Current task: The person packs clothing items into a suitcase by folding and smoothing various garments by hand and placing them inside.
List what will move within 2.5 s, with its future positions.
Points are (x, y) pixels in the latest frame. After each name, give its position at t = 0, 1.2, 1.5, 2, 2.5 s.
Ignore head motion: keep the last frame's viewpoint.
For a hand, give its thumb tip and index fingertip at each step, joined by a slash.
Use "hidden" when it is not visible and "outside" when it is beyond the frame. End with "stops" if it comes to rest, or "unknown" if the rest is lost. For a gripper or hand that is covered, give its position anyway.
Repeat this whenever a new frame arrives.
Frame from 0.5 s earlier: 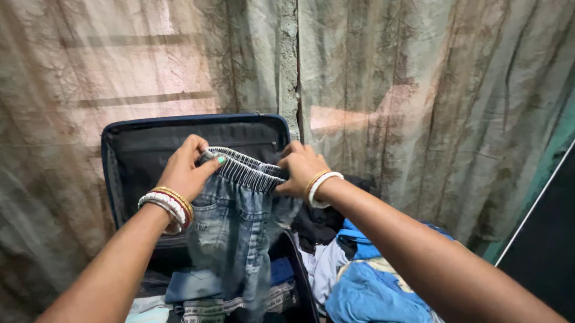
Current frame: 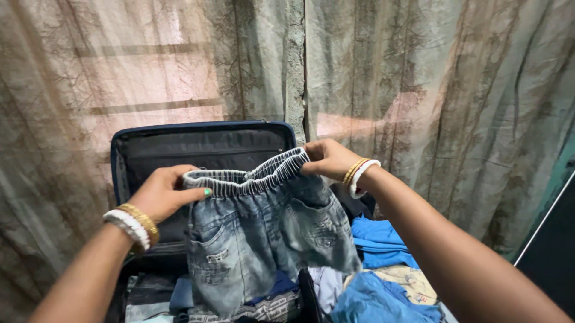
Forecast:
faded blue denim shorts: (261, 230) (254, 229) (253, 259) (262, 272) (263, 272)
left hand: (205, 193)/(208, 183) (243, 196)/(227, 175) (232, 213)/(236, 209) (234, 249)/(240, 240) (239, 266)/(244, 254)
right hand: (305, 171)/(293, 163) (254, 185)/(252, 183) (257, 235)/(255, 232) (285, 231)/(277, 236) (285, 252)/(274, 240)

